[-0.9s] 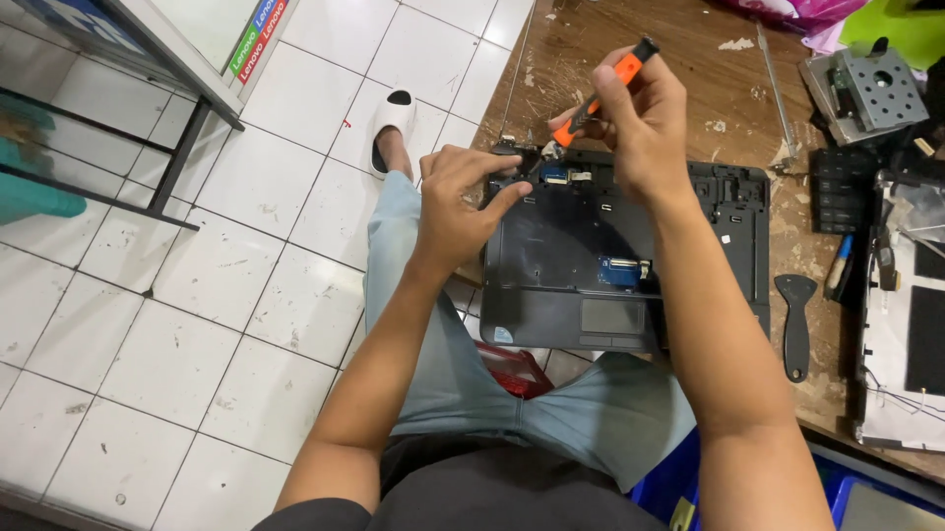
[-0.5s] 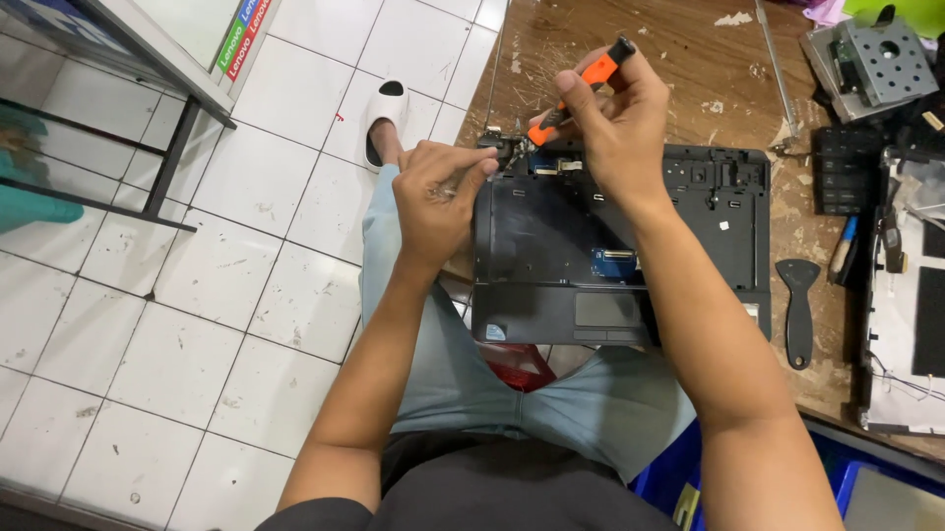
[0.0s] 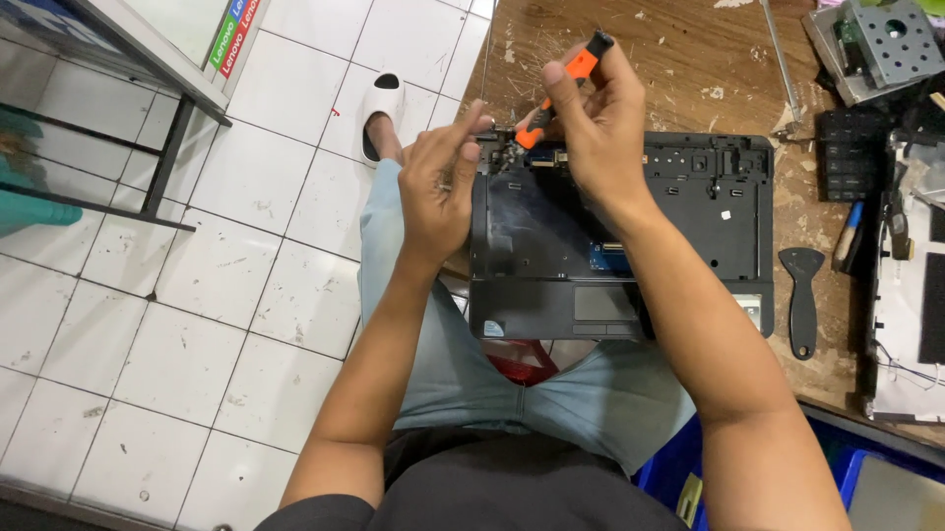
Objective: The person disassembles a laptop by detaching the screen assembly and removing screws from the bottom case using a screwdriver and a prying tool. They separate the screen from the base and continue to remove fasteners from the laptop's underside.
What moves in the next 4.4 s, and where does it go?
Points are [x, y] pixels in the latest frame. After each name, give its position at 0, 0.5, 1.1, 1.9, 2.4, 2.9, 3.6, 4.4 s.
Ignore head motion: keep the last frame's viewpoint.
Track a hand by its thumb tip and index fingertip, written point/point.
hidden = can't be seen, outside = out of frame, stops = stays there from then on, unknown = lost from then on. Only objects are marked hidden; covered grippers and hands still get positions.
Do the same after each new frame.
orange and black screwdriver: [561, 93] [524, 128] [501, 126] outside outside [857, 157] [831, 162] outside
black laptop base: [620, 236] [620, 233] [622, 235] [610, 235] [611, 235] [606, 235] [593, 235] [583, 232]
metal hinge with thin bracket: [486, 71] [488, 63] [484, 59] outside outside outside outside hidden
metal hinge with thin bracket: [780, 59] [780, 59] [780, 59] [780, 59] [780, 59] [780, 59] [820, 65] outside
left hand: [474, 142]/[480, 105] [472, 146]/[482, 112] [466, 144]/[480, 112] [488, 144]/[481, 134] [488, 148]/[483, 136] [488, 149]/[482, 132] [486, 149]/[476, 129] [482, 150]/[472, 127]
right hand: [548, 66]/[557, 72] [512, 140]/[522, 128] [512, 125]/[504, 112] outside outside [847, 181]/[861, 137] [852, 173]/[846, 170] outside

